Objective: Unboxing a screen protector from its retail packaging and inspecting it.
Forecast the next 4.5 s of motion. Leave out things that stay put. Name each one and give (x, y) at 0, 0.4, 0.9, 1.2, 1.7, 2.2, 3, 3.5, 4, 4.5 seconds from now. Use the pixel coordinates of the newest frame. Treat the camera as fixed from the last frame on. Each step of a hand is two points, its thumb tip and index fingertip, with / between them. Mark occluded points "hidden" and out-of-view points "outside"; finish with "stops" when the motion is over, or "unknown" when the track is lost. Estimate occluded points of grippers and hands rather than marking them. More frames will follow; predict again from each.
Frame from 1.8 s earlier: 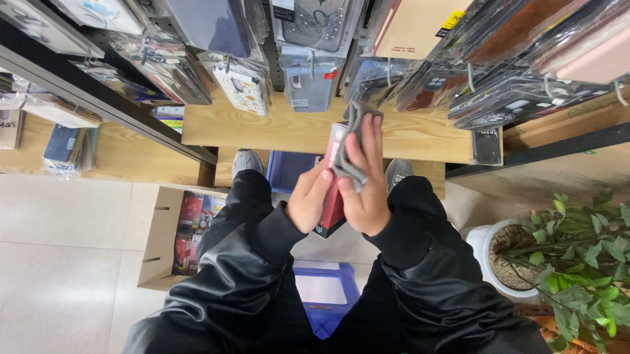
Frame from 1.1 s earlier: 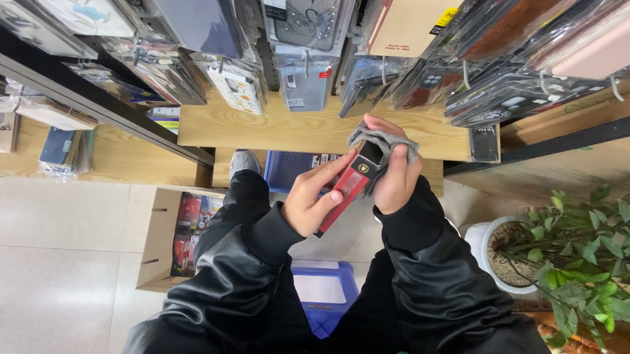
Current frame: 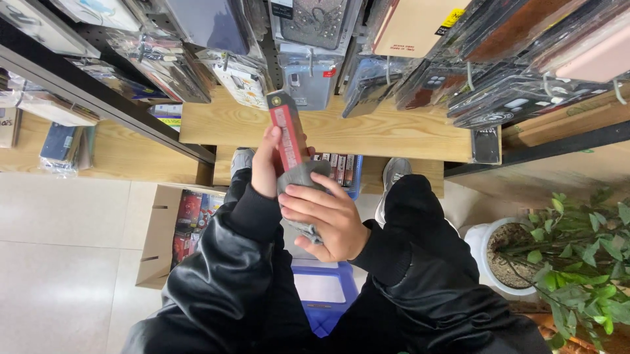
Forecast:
red and black screen protector box: (290, 148) (288, 147) (323, 167) (268, 137) (265, 125) (278, 136) (286, 123) (300, 131) (310, 143) (326, 139)
gray cleaning cloth: (303, 187) (350, 175) (354, 139) (326, 168) (341, 168) (337, 176) (349, 171) (345, 155) (336, 164) (332, 164)
left hand: (275, 131)/(286, 124) (269, 124)/(288, 130) (289, 140)/(309, 143) (238, 117)/(267, 113) (241, 125)/(252, 107) (309, 147)/(286, 121) (306, 141)/(294, 129) (296, 135)/(292, 115) (286, 133)/(309, 123) (299, 141)/(318, 132)
right hand: (295, 242)/(281, 213) (385, 153)/(375, 149) (349, 154)/(346, 121) (334, 169)/(316, 146) (363, 141)/(347, 131) (357, 151)/(342, 147) (378, 138)/(363, 129) (353, 168)/(339, 143) (332, 196)/(322, 163) (294, 214)/(288, 174)

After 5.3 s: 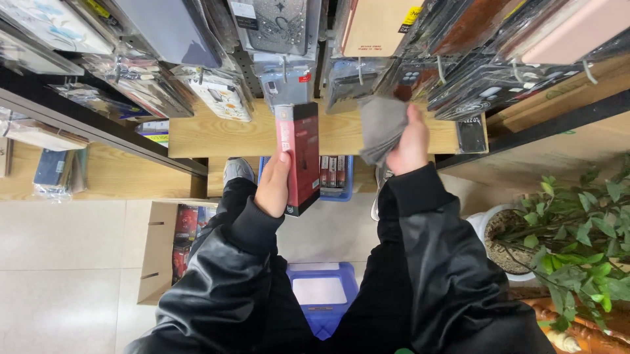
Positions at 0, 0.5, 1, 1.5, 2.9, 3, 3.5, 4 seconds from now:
red and black screen protector box: (298, 157) (307, 161) (310, 164) (311, 163) stops
gray cleaning cloth: (381, 126) (399, 140) (390, 126) stops
left hand: (288, 149)/(301, 133) (294, 152)/(304, 138) (303, 155)/(312, 145) (303, 156)/(310, 139) stops
right hand: (413, 107)/(399, 103) (435, 130)/(428, 128) (400, 137)/(401, 134) (403, 125)/(430, 123) (378, 136)/(379, 119) (379, 134)/(378, 118) (380, 135)/(384, 119) (405, 125)/(411, 124)

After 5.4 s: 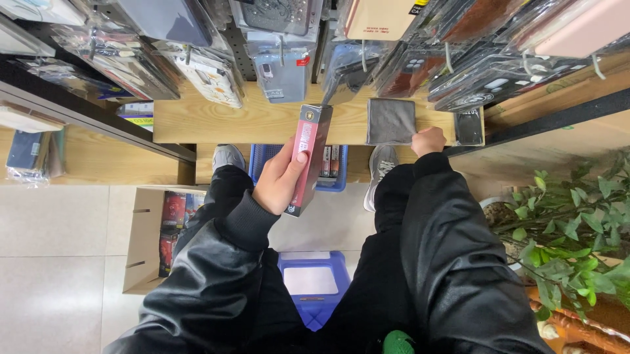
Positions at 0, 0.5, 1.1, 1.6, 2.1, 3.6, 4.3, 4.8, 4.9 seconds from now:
red and black screen protector box: (309, 157) (303, 159) (301, 143) (325, 167) (312, 158) (312, 174) (303, 165) (298, 158) (300, 157)
white paper sleeve: hidden hidden hidden hidden hidden hidden (327, 153) (369, 136) (394, 131)
left hand: (306, 149)/(306, 127) (299, 149)/(310, 129) (323, 171)/(282, 120) (318, 171)/(322, 138) (308, 179)/(304, 121) (322, 198)/(319, 139) (306, 186)/(321, 136) (302, 177)/(305, 121) (303, 177)/(304, 121)
right hand: (418, 138)/(418, 136) (351, 140)/(364, 125) (329, 159)/(329, 127) (340, 149)/(351, 123) (332, 155)/(331, 143) (339, 160)/(332, 133) (322, 171)/(320, 169) (425, 136)/(430, 139) (442, 124)/(448, 123)

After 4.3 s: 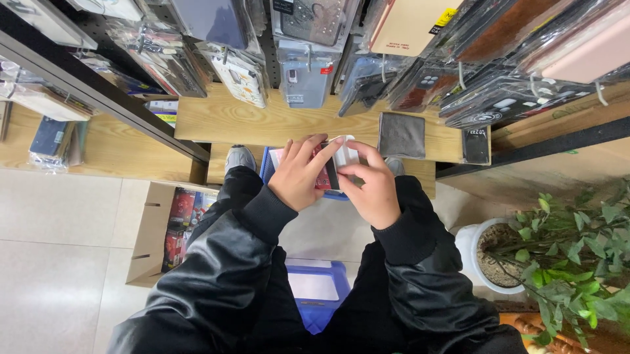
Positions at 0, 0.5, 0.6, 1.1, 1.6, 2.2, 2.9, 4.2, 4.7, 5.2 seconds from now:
red and black screen protector box: (323, 165) (318, 158) (321, 158) (326, 167) (313, 164) (290, 128) (290, 137) stops
white paper sleeve: (345, 156) (385, 143) (410, 140) (399, 174) (384, 175) (357, 179) (344, 188) (316, 185) (314, 194) (334, 221)
yellow and black screen protector: hidden hidden hidden hidden hidden hidden hidden (318, 141) (340, 162) (358, 181)
left hand: (320, 189)/(340, 141) (318, 179)/(327, 126) (319, 180)/(327, 125) (330, 184)/(337, 138) (331, 168)/(308, 124) (305, 127)/(270, 104) (350, 187)/(348, 190) (309, 182)/(338, 184) (302, 176)/(333, 185) (344, 210)/(361, 230)
right hand: (340, 173)/(338, 171) (440, 147)/(444, 150) (456, 137)/(462, 136) (423, 138)/(425, 135) (409, 139)/(410, 136) (378, 139)/(380, 136) (368, 149)/(372, 139) (315, 210)/(317, 209) (365, 173)/(352, 175) (368, 181)/(369, 187)

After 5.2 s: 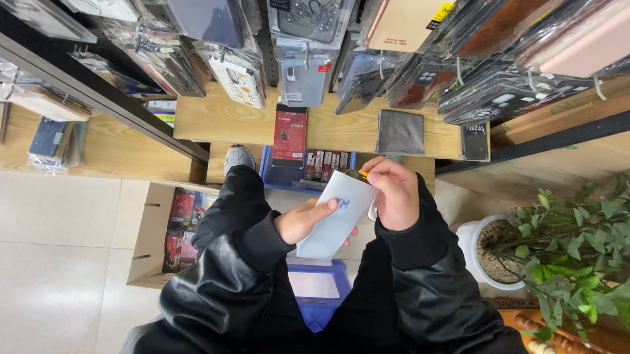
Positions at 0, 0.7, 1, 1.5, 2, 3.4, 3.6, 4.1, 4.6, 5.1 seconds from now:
white paper sleeve: (335, 216) (341, 247) (346, 251) (348, 256) (318, 245) (288, 202) (293, 205) (301, 206) (303, 210) (277, 195)
yellow and black screen protector: (358, 176) (368, 191) (372, 188) (406, 177) (338, 223) (302, 194) (307, 197) (315, 202) (317, 208) (295, 192)
left hand: (344, 204)/(361, 225) (360, 235)/(376, 250) (359, 234)/(378, 251) (346, 237)/(375, 260) (322, 195)/(366, 211) (272, 170)/(311, 157) (283, 173)/(320, 162) (296, 185)/(329, 173) (295, 181)/(330, 172) (277, 157)/(319, 166)
right hand: (368, 177)/(369, 182) (387, 183)/(358, 161) (388, 171)/(360, 159) (456, 138)/(422, 129) (368, 168)/(335, 174) (309, 258)/(291, 216) (317, 244)/(302, 203) (332, 217)/(329, 176) (326, 214)/(320, 171) (298, 287)/(273, 249)

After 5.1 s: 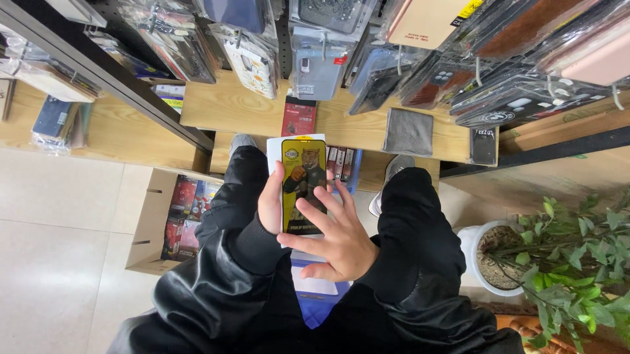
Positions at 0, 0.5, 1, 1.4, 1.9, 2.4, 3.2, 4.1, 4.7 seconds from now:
white paper sleeve: (285, 189) (312, 209) (308, 206) (293, 193) (310, 206) (311, 207) (304, 199) (318, 209) (308, 203)
yellow and black screen protector: (303, 187) (326, 210) (323, 204) (310, 189) (325, 206) (325, 207) (320, 197) (334, 214) (327, 201)
left hand: (287, 150)/(329, 162) (312, 169)/(350, 171) (302, 179)/(341, 177) (294, 167)/(333, 163) (312, 178)/(347, 179) (309, 182)/(341, 177) (288, 165)/(325, 156) (302, 168)/(328, 156) (310, 175)/(329, 161)
right hand: (302, 283)/(279, 243) (340, 226)/(321, 187) (346, 218)/(342, 168) (301, 278)/(279, 244) (327, 240)/(309, 202) (352, 203)/(348, 160) (315, 252)/(294, 217) (354, 202)/(349, 161) (351, 196)/(355, 153)

